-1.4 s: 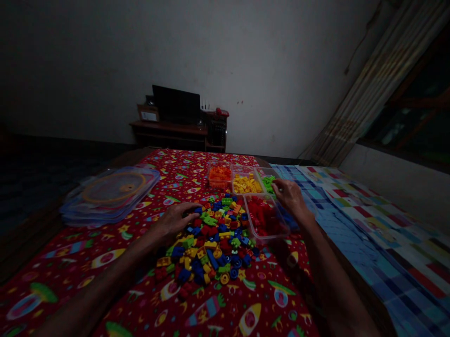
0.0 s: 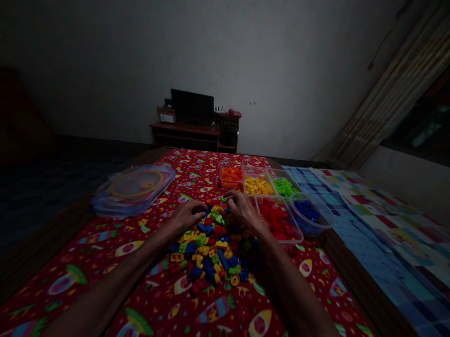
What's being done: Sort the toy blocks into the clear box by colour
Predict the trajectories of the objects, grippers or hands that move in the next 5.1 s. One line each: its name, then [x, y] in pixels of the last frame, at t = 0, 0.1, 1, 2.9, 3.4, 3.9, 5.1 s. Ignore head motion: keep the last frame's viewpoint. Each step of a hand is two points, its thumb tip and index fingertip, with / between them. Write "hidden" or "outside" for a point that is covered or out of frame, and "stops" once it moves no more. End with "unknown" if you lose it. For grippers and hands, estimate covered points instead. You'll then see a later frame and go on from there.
left hand: [205, 212]/[206, 212] [204, 211]/[206, 210] [208, 199]/[209, 203] [185, 201]/[190, 198] [186, 202]/[192, 203] stops
right hand: [230, 200]/[223, 199] [228, 201]/[220, 202] [217, 207]/[213, 198] [240, 197]/[239, 204] unknown

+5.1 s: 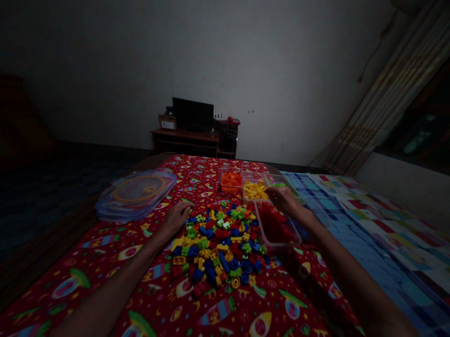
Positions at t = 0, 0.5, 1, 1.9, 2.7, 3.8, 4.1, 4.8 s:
blue toy block: hidden hidden hidden hidden hidden hidden [207, 201] [220, 203]
left hand: [190, 208]/[194, 209] [203, 210]/[207, 211] [207, 213]/[214, 206] [211, 196]/[208, 186] [213, 214]/[217, 215] [207, 214]/[209, 213] [208, 208]/[212, 204] [221, 203]/[219, 196]

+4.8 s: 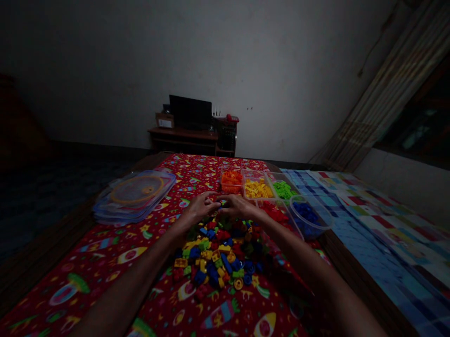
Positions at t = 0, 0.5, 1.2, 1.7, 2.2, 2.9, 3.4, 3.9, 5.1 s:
blue toy block: [221, 202] [301, 188] hidden hidden hidden hidden hidden hidden hidden
small bunch of blue toy blocks: hidden hidden hidden [211, 218] [209, 208] [214, 205] [226, 197] [310, 202] hidden
blue toy block: hidden hidden [189, 218] [190, 217] [192, 204] hidden hidden hidden hidden
left hand: [222, 203]/[220, 196] [194, 207]/[197, 204] [185, 221]/[190, 218] [191, 222]/[195, 222] [204, 207]/[203, 204] [209, 207]/[209, 205] [207, 203]/[209, 200] [194, 206]/[195, 203] [206, 218]/[212, 209]
right hand: [220, 212]/[213, 204] [298, 195]/[293, 186] [225, 217]/[218, 214] [208, 225]/[209, 222] [211, 212]/[205, 209] [212, 211]/[208, 205] [226, 203]/[223, 199] [307, 200]/[305, 197] [237, 213]/[226, 204]

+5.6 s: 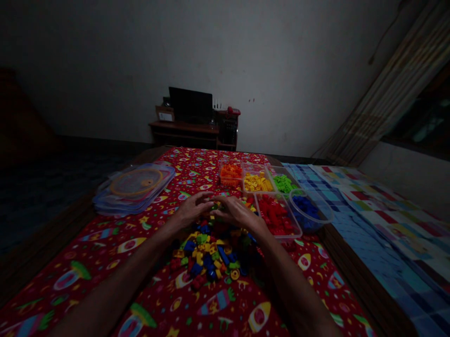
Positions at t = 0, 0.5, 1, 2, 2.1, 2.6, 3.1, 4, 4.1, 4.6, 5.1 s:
small bunch of green toy blocks: hidden hidden hidden [239, 184] [261, 177] hidden hidden hidden hidden hidden hidden
small bunch of green toy blocks: hidden hidden hidden hidden hidden hidden hidden [220, 206] [223, 205] [222, 211] [279, 174]
left hand: [215, 203]/[214, 196] [190, 217]/[191, 217] [196, 212]/[199, 208] [202, 192]/[203, 187] [202, 193]/[203, 187] [205, 199]/[207, 196] [227, 229]/[232, 219] [219, 206]/[221, 201] [219, 205]/[219, 200] [221, 205]/[214, 188] [207, 197]/[210, 191]
right hand: [215, 211]/[210, 203] [218, 211]/[219, 207] [222, 207]/[219, 203] [237, 189]/[236, 181] [256, 180]/[255, 173] [279, 167]/[277, 164] [239, 208]/[232, 204] [221, 215]/[216, 207] [224, 213]/[220, 208] [216, 217]/[211, 211] [276, 176]/[277, 175]

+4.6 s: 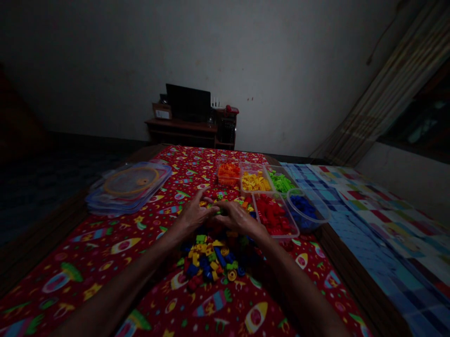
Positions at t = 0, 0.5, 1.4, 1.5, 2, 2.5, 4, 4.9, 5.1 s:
small bunch of green toy blocks: [219, 211] [277, 174] hidden hidden hidden hidden hidden hidden hidden
small bunch of green toy blocks: hidden hidden [224, 203] [225, 201] [220, 205] [227, 202] hidden [235, 195] [243, 189]
left hand: [218, 205]/[211, 187] [204, 197]/[207, 191] [208, 222]/[214, 211] [206, 218]/[212, 209] [199, 214]/[209, 206] [197, 211]/[210, 204] [213, 219]/[216, 214] [206, 204]/[207, 204] [205, 207]/[207, 206]
right hand: [213, 217]/[208, 211] [274, 175]/[275, 175] [227, 212]/[221, 201] [228, 210]/[221, 199] [220, 205]/[220, 203] [224, 205]/[218, 200] [225, 212]/[223, 217] [232, 203]/[230, 202] [243, 192]/[240, 192]

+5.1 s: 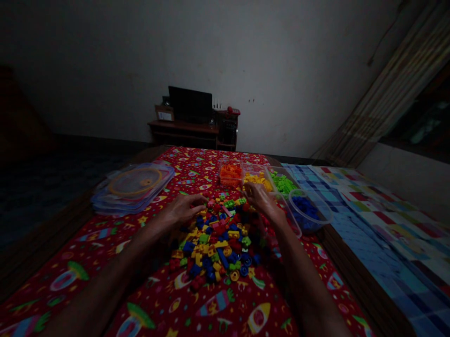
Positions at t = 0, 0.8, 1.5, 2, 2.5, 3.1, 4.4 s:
small bunch of yellow toy blocks: hidden hidden [205, 204] [204, 202] [203, 199] [219, 208] hidden
left hand: [207, 207]/[209, 206] [222, 229]/[226, 225] [207, 208]/[212, 204] [202, 204]/[208, 196] [209, 202]/[213, 190] [219, 217]/[221, 191] [207, 219]/[211, 223]
right hand: [245, 193]/[242, 192] [247, 214]/[241, 213] [233, 215]/[225, 211] [221, 224]/[216, 220] [222, 206]/[220, 212] [216, 214]/[214, 206] unknown

